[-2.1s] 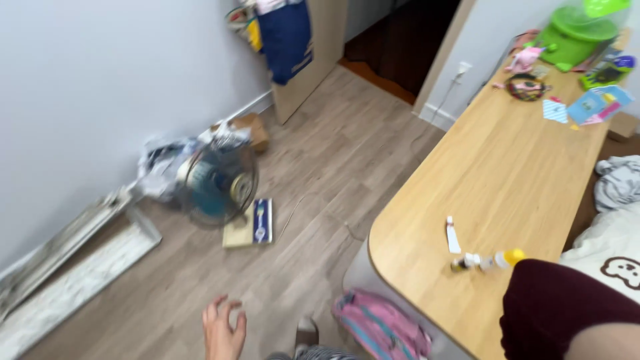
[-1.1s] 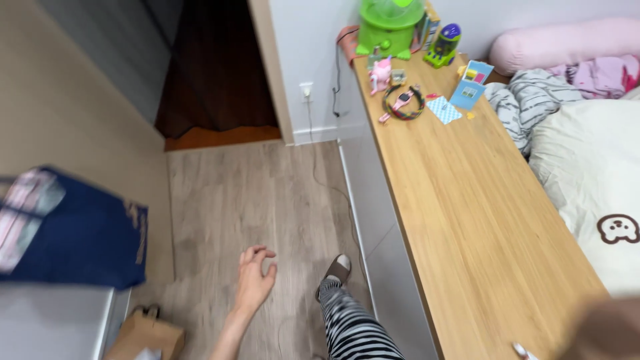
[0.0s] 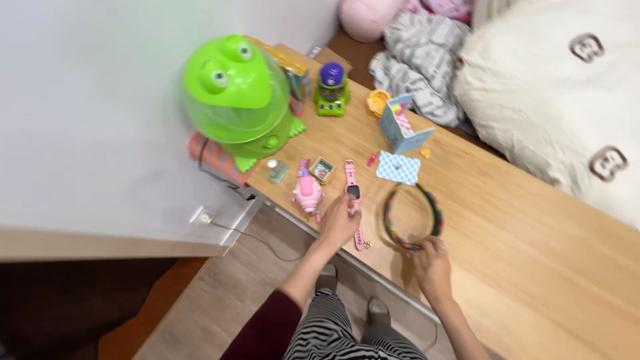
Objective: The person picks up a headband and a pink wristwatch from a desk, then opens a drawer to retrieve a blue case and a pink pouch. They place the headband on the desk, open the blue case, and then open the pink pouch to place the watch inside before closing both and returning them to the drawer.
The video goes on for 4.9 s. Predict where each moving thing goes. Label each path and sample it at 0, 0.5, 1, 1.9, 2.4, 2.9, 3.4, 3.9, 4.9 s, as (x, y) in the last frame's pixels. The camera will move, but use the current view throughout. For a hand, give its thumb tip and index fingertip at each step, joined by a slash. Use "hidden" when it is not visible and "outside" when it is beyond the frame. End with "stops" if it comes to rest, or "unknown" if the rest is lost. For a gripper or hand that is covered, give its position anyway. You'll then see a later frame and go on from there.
multicolored plaid headband: (412, 216) (476, 270) (522, 318) (514, 293) stops
pink wristwatch: (353, 195) (351, 190) (373, 156) (377, 156) (378, 165) (414, 200) (426, 207) (443, 217) (406, 211)
small gold hair clip: (367, 244) (367, 244) (405, 216) (410, 219) (426, 212) (436, 221) (448, 231) (481, 245) hidden
left hand: (358, 212)/(354, 201) (366, 189)/(355, 182) (400, 162)/(393, 157) (406, 158)/(395, 151) (405, 163)/(406, 158) (444, 199)/(453, 213) (449, 205)/(457, 219) (469, 235)/(480, 234) (424, 214)/(414, 226)
right hand: (412, 251)/(414, 245) (456, 300)/(462, 297) (495, 346)/(501, 344) (401, 222)/(394, 231) (430, 214)/(419, 227) (442, 219)/(433, 235) (446, 239)/(436, 258) (493, 247)/(487, 269) (460, 240)/(458, 249)

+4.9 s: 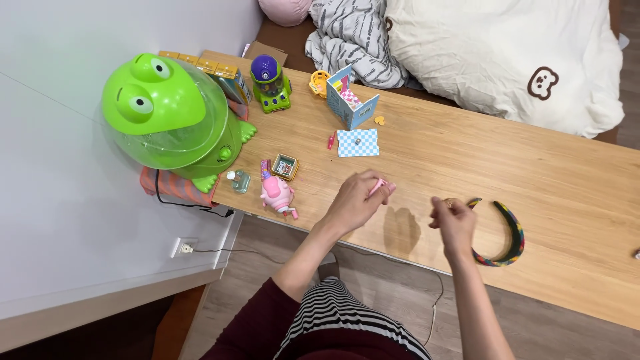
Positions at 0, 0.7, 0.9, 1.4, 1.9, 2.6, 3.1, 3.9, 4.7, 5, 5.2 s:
multicolored plaid headband: (497, 233) (497, 233) (497, 233) (497, 233) (519, 256) outside outside outside outside outside outside
pink wristwatch: (378, 186) (381, 229) (396, 228) (442, 226) (476, 293) outside outside outside outside outside outside
small gold hair clip: hidden (399, 198) (418, 194) (433, 203) (463, 268) outside outside outside outside outside outside
left hand: (391, 187)/(385, 201) (400, 182)/(409, 193) (417, 185)/(422, 200) (440, 182)/(436, 203) (478, 249)/(461, 265) outside outside outside outside outside outside
right hand: (435, 199)/(435, 209) (410, 195)/(399, 193) (423, 196)/(419, 189) (458, 223)/(455, 213) (507, 294)/(511, 287) outside outside outside outside outside outside

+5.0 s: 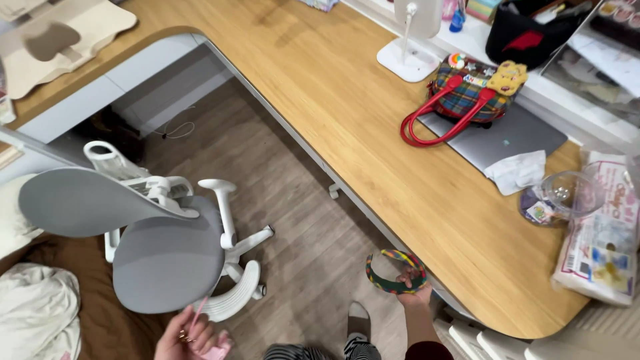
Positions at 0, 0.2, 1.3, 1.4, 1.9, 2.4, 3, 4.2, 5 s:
multicolored plaid headband: (396, 272) (396, 270) (279, 277) (280, 282) (301, 292) (318, 322) (299, 292) (305, 298) outside
pink wristwatch: (215, 348) (240, 321) (321, 252) (304, 244) (269, 229) (278, 236) (274, 233) (274, 235) (304, 235)
small gold hair clip: (185, 335) (222, 293) (311, 215) (301, 210) (261, 201) (275, 207) (269, 203) (271, 207) (302, 204)
deep white drawer: hidden hidden (336, 237) (338, 237) (344, 251) stops
pink swim cap: hidden hidden (321, 219) (321, 219) (315, 234) (313, 236) (320, 240) (321, 245) (324, 255)
left hand: (190, 311)/(199, 313) (230, 272)/(231, 284) (328, 208)/(314, 216) (317, 205)/(303, 212) (276, 192)/(263, 200) (291, 200)/(274, 206) (285, 197)/(269, 203) (287, 200)/(270, 206) (317, 199)/(316, 203)
right hand: (415, 271)/(414, 269) (415, 268)/(415, 272) (304, 262)/(317, 249) (305, 265)/(311, 258) (323, 263)/(327, 266) (337, 304)/(338, 306) (326, 263)/(332, 267) (325, 267)/(326, 272) outside

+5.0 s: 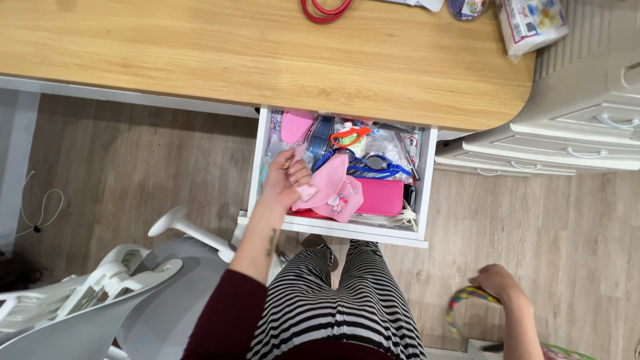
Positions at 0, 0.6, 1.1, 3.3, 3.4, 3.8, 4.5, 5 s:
multicolored plaid headband: (474, 315) (466, 305) (473, 283) hidden hidden (285, 104) (266, 89) (291, 72)
pink wristwatch: (305, 190) (372, 138) stops
small gold hair clip: (286, 165) hidden hidden hidden hidden hidden hidden (219, 135)
shallow white drawer: hidden hidden hidden (166, 101) (164, 99) (158, 97) (144, 119) (149, 118)
left hand: (297, 148)/(298, 152) (313, 129)/(314, 133) (297, 138)/(298, 127) (156, 101)/(193, 104) (154, 100)/(187, 103) (151, 102)/(180, 108) (141, 131)/(163, 138) (151, 139)/(149, 152)
right hand: (469, 277)/(474, 272) (460, 263)/(462, 265) (462, 242)/(463, 244) unknown

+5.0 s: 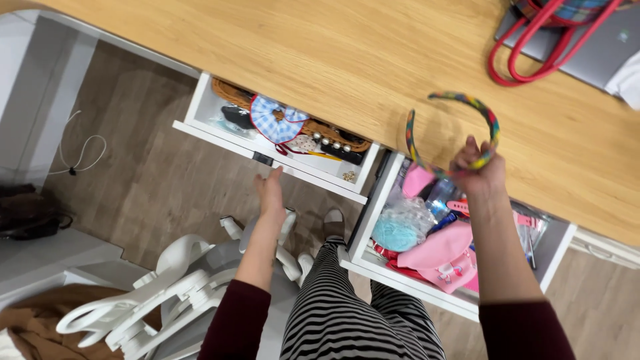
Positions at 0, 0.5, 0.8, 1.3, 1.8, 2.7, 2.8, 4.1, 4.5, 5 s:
multicolored plaid headband: (452, 134) (471, 113) stops
shallow white drawer: (280, 138) (287, 121) (291, 112) (301, 118) (289, 122) stops
blue goggle case base: (439, 198) (439, 198) (439, 198) (439, 198) (439, 198) (488, 246) (495, 249) (490, 256) (487, 258) (456, 243)
clear plastic case lid: hidden hidden hidden hidden hidden (524, 268) (533, 275) (594, 310) (590, 317) (590, 325)
left hand: (282, 165)/(265, 171) (294, 120)/(304, 125) (307, 90)/(300, 114) (308, 97)/(299, 118) (434, 216)/(431, 207) (512, 259)/(493, 237) (518, 264)/(499, 240) (538, 259)/(531, 257) (541, 265)/(528, 272) (479, 239)/(505, 245)
right hand: (484, 140)/(477, 139) (541, 138)/(541, 135) (546, 220)/(533, 213) (527, 273)/(522, 266) (477, 252)/(483, 235) (510, 244)/(491, 230) (516, 249)/(499, 235) (519, 283)/(545, 242) (522, 284)/(537, 237) (568, 286)/(536, 249)

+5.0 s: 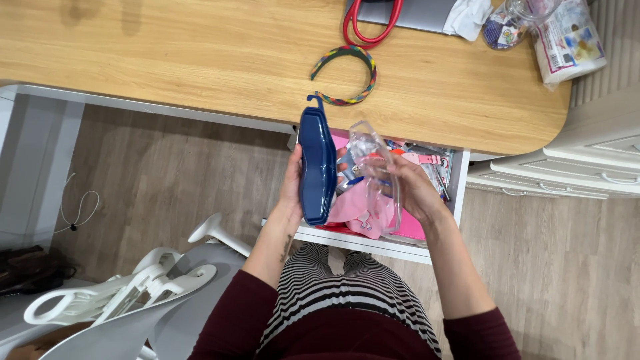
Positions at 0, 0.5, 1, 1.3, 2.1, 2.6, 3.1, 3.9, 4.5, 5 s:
blue goggle case base: (317, 164) (306, 178) (321, 175) (340, 171) (344, 166) (332, 163) (330, 152) (331, 164) (331, 157) (335, 155)
clear plastic case lid: (376, 177) (344, 163) (344, 163) hidden hidden hidden hidden hidden hidden hidden
blue swimming goggles: (350, 168) (399, 182) (416, 161) (354, 166) (344, 166) (332, 160) (326, 149) (331, 157) (330, 153) (332, 152)
left hand: (300, 143)/(335, 148) (289, 157)/(322, 163) (303, 154)/(332, 161) (321, 149)/(349, 153) (324, 148)/(351, 150) (330, 143)/(350, 145) (339, 141)/(345, 136) (332, 152)/(344, 150) (340, 154)/(342, 152) (348, 155)/(343, 151)
right hand: (386, 166)/(376, 151) (386, 187)/(387, 177) (426, 172)/(416, 162) (374, 175)/(364, 169) (353, 181)/(350, 177) (342, 197)/(354, 179) (346, 207)/(358, 200) (348, 205)/(338, 202) (335, 201)/(339, 198) (353, 188)/(354, 181)

